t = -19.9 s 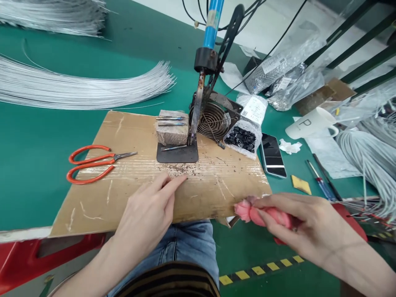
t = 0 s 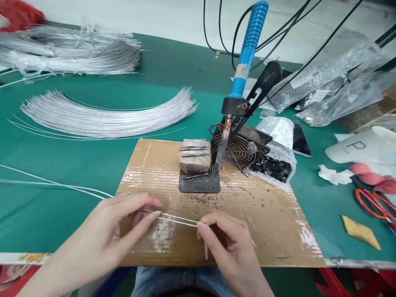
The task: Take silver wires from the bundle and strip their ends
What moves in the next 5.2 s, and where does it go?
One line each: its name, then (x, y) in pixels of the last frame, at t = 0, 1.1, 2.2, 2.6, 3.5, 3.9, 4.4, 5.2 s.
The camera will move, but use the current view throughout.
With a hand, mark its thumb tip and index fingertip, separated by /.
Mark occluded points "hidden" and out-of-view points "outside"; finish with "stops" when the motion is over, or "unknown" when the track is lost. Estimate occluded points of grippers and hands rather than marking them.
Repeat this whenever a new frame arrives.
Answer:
pair of silver wires: (99, 195) (124, 195) (133, 196) (133, 195) (131, 196) (132, 196) (131, 203) (129, 204)
right hand: (199, 224)/(201, 244) (209, 225)/(205, 244) (215, 216)/(207, 217) (213, 216)/(208, 218) (217, 216)/(210, 223) (217, 212)/(210, 223) (216, 210)/(208, 216) (214, 210)/(208, 217)

